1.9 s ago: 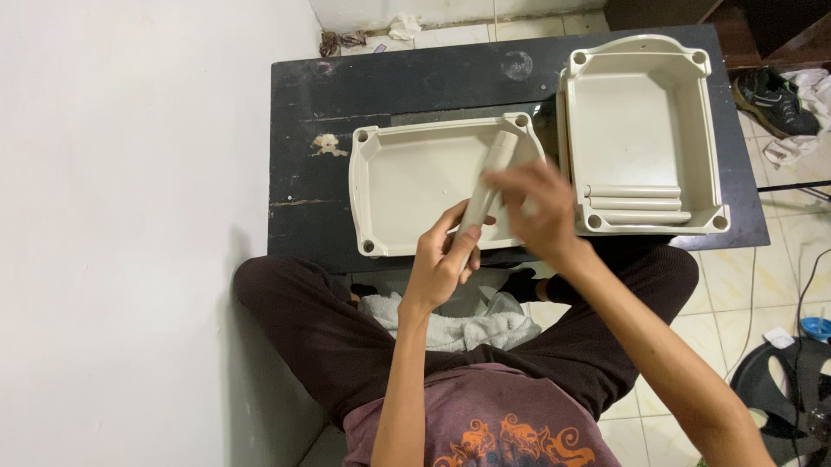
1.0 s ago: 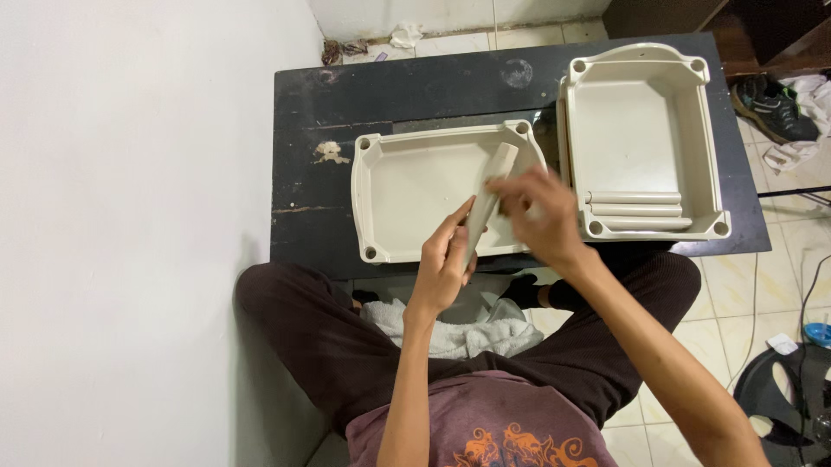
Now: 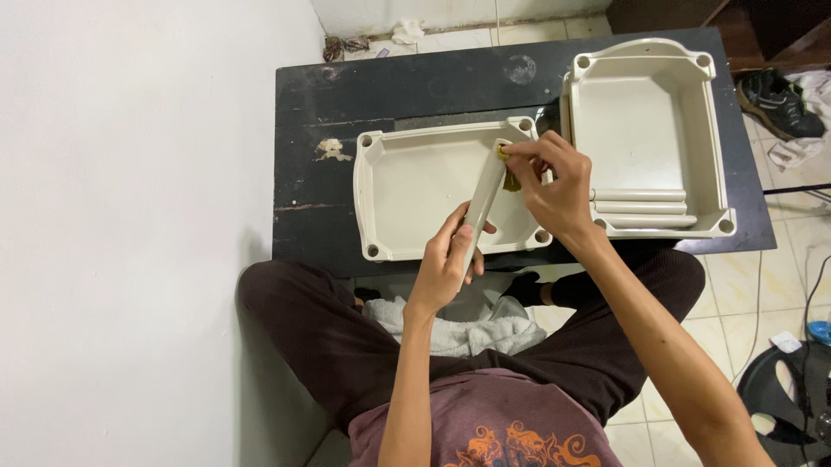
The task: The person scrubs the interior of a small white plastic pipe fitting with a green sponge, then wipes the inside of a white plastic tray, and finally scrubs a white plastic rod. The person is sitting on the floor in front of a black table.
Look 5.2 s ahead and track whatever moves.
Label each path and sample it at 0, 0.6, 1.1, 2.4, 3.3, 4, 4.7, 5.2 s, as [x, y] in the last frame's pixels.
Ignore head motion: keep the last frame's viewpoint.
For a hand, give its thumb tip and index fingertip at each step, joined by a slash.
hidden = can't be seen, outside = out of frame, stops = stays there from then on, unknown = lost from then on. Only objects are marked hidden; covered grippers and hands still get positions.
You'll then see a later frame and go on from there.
white plastic rod: [482, 204] [479, 213] [477, 211] [482, 197] [480, 207] [469, 210] [457, 204] [468, 197]
small yellow-green sponge: [508, 166] [490, 200] [482, 219] [478, 223] [480, 215] [499, 165] [464, 204] [483, 181]
left hand: [467, 226]/[479, 201] [465, 221]/[475, 196] [481, 232]/[476, 195] [491, 236]/[471, 201] [471, 226]/[474, 197] [446, 223]/[468, 201] [447, 220]/[463, 202] [476, 234]/[460, 194]
right hand: [510, 164]/[503, 156] [493, 196]/[484, 190] [489, 212]/[482, 202] [486, 222]/[477, 214] [494, 213]/[482, 205] [499, 158]/[491, 149] [475, 198]/[460, 191] [487, 178]/[479, 171]

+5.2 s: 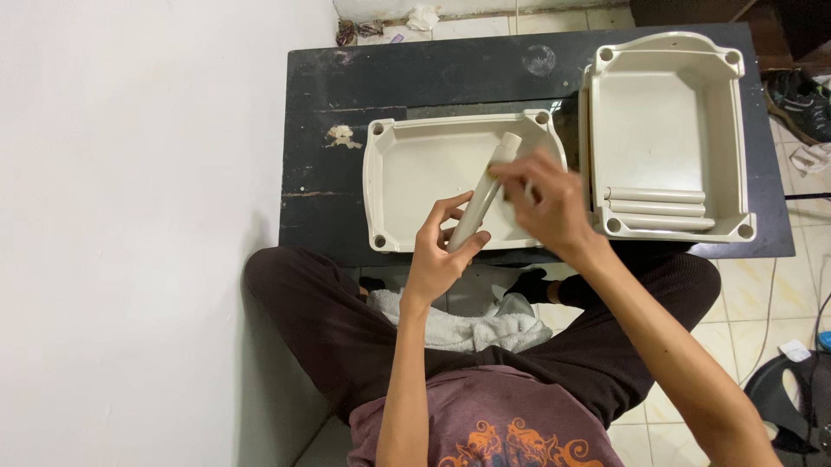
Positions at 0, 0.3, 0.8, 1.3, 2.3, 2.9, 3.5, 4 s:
white plastic rod: [482, 195] [485, 190] [495, 198] [498, 200] [493, 202] [501, 203] [502, 204] [492, 204]
small yellow-green sponge: [499, 179] [478, 206] [492, 201] [520, 169] [512, 173] [514, 197] [518, 186] [495, 206]
left hand: [488, 233]/[474, 191] [490, 231]/[478, 198] [501, 235]/[487, 205] [499, 238]/[487, 200] [493, 235]/[483, 207] [492, 224]/[488, 208] [511, 238]/[496, 198] [501, 233]/[486, 199]
right hand: [503, 176]/[495, 168] [492, 203]/[481, 194] [506, 194]/[498, 187] [523, 168]/[519, 161] [513, 175]/[507, 166] [518, 191]/[516, 179] [520, 184]/[515, 177] [508, 199]/[498, 192]

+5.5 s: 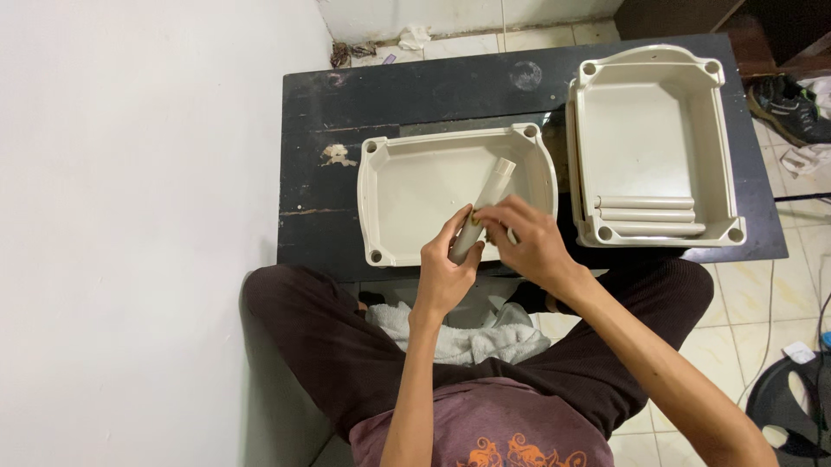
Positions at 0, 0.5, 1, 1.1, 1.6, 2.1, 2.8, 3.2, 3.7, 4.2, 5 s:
small yellow-green sponge: [480, 222] [475, 217] [491, 197] [501, 183] [503, 192] [503, 188] [482, 203] [485, 205] [500, 186] [507, 181] [488, 210]
right hand: [491, 216]/[484, 208] [482, 216]/[472, 207] [494, 197]/[487, 186] [502, 184]/[496, 173] [504, 191]/[500, 181] [502, 193]/[497, 181] [481, 199]/[477, 191] [490, 200]/[482, 193] [500, 184]/[494, 174] [507, 180]/[501, 172] [496, 205]/[489, 198]

